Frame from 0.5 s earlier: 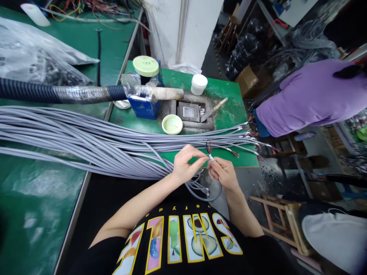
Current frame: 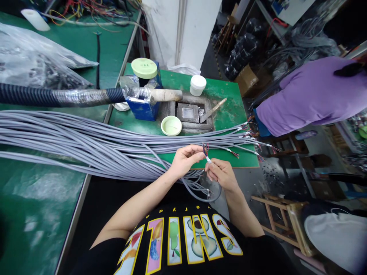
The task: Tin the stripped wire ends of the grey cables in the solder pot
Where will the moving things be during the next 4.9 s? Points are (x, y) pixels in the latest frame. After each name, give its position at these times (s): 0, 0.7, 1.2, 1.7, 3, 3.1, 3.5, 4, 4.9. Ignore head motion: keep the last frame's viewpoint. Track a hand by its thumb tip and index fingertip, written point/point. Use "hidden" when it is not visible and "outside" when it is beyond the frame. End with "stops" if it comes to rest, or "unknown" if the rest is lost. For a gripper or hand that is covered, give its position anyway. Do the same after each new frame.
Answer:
grey cable with stripped wire ends: (218, 196) (217, 191) (209, 184) (199, 180) (200, 157) (202, 155) (203, 152) (203, 152) (208, 156)
left hand: (205, 154)/(204, 152) (202, 153)/(200, 153) (203, 154)/(200, 156) (188, 150)/(186, 153) (180, 162)/(184, 161) stops
right hand: (209, 163)/(206, 171) (207, 162)/(202, 158) (206, 156)/(199, 150) (191, 149)/(186, 154) (178, 115)/(181, 119) (185, 110)/(188, 113) (191, 109)/(194, 112) (191, 109)/(194, 113) (196, 110)/(201, 116)

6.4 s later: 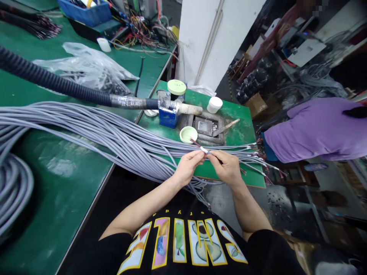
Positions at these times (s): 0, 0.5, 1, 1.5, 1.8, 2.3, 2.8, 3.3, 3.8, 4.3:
grey cable with stripped wire ends: (217, 183) (223, 189) (211, 190) (205, 190) (202, 190) (198, 186) (197, 180) (198, 180) (203, 183) (202, 181)
left hand: (204, 153)/(206, 152) (211, 160)/(214, 162) (209, 169)/(210, 173) (206, 172)/(207, 172) (205, 171)/(206, 173) (196, 168)/(200, 169) (192, 161)/(197, 162) (193, 161)/(198, 164) (202, 170)/(207, 171) (197, 163)/(201, 166)
right hand: (209, 156)/(204, 157) (207, 152)/(205, 147) (233, 131)/(232, 137) (205, 155)/(205, 158) (202, 159)/(200, 158) (199, 153)/(202, 156) (208, 159)/(203, 158) (202, 167)/(194, 167) (196, 154)/(197, 156) (204, 152)/(202, 153)

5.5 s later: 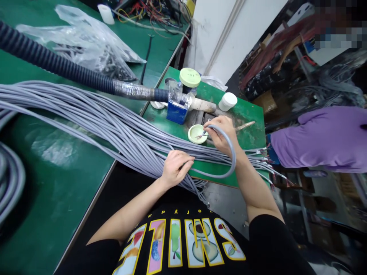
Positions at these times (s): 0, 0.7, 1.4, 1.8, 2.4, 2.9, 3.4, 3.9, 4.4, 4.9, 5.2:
grey cable with stripped wire ends: (232, 168) (228, 167) (231, 148) (243, 158) (233, 207) (228, 213) (226, 213) (228, 213) (225, 212) (220, 203) (220, 204)
left hand: (192, 162)/(195, 159) (191, 162)/(194, 160) (191, 162)/(194, 160) (190, 162)/(194, 160) (226, 181)/(223, 191) (218, 177)/(215, 178) (215, 173)/(212, 174) (222, 182)/(216, 181) (220, 180)/(215, 179) (215, 175)/(208, 175) (213, 175)/(208, 176)
right hand: (206, 128)/(203, 129) (202, 127)/(200, 129) (225, 113)/(223, 114) (232, 119)/(226, 117) (232, 190)/(226, 187) (218, 188)/(219, 197) (217, 187)/(217, 195) (219, 182)/(219, 185) (218, 181)/(218, 185) (215, 175)/(213, 177) (217, 175)/(215, 178)

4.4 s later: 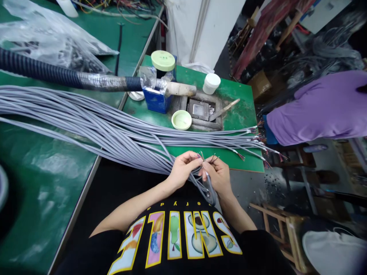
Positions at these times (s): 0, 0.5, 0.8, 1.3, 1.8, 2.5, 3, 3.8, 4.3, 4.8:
grey cable with stripped wire ends: (211, 189) (205, 183) (205, 183) (205, 185) (205, 186) (206, 186) (208, 187) (230, 159) (226, 149) (224, 146)
left hand: (203, 160)/(199, 160) (197, 156)/(192, 158) (196, 156)/(193, 158) (196, 158)/(194, 160) (195, 159)/(194, 161) (194, 158)/(193, 159) (195, 156)/(194, 158) (192, 154)/(193, 152) stops
right hand: (203, 162)/(204, 166) (199, 157)/(198, 160) (200, 156)/(199, 159) (199, 158)/(198, 161) (198, 159)/(198, 162) (198, 158)/(197, 162) (198, 157)/(198, 160) (210, 114)/(212, 115) (206, 110)/(206, 113) (204, 111)/(205, 112)

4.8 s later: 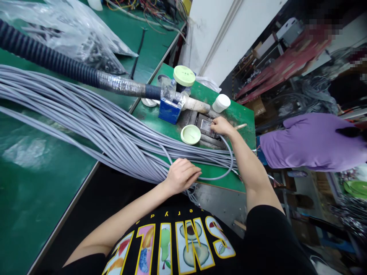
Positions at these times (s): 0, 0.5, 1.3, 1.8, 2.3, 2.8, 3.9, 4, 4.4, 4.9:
grey cable with stripped wire ends: (230, 168) (241, 212) (234, 175) hidden hidden hidden hidden hidden hidden hidden
grey cable with stripped wire ends: hidden hidden hidden (222, 201) (218, 192) (213, 194) (214, 195) (213, 193) (218, 187) (212, 202)
left hand: (199, 174)/(201, 171) (199, 172)/(201, 170) (219, 169)/(218, 161) (224, 191)/(221, 191) (212, 181)/(209, 178) (207, 179)/(205, 180) (210, 179)/(205, 183) (210, 179)/(204, 182) (211, 181)/(207, 179) (215, 179)/(209, 175)
right hand: (212, 128)/(213, 130) (273, 178)/(274, 182) (260, 181)/(253, 177) (223, 209)/(215, 214) (215, 194)/(210, 195) (211, 198)/(206, 197) (211, 197)/(205, 198) (211, 194)/(205, 194) (207, 189)/(207, 171) (212, 176)/(207, 172)

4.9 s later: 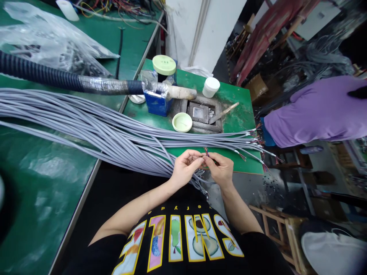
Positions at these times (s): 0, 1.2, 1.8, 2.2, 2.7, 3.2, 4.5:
grey cable with stripped wire ends: (206, 181) (205, 153) (204, 152) (209, 152) (208, 151) (205, 151) (210, 155)
left hand: (205, 158)/(201, 157) (180, 150)/(182, 150) stops
right hand: (204, 157)/(200, 155) (182, 123)/(187, 125) (183, 122)/(186, 123) (205, 108)/(207, 112) (204, 111)/(206, 113) (191, 113)/(194, 117) (204, 111)/(206, 114)

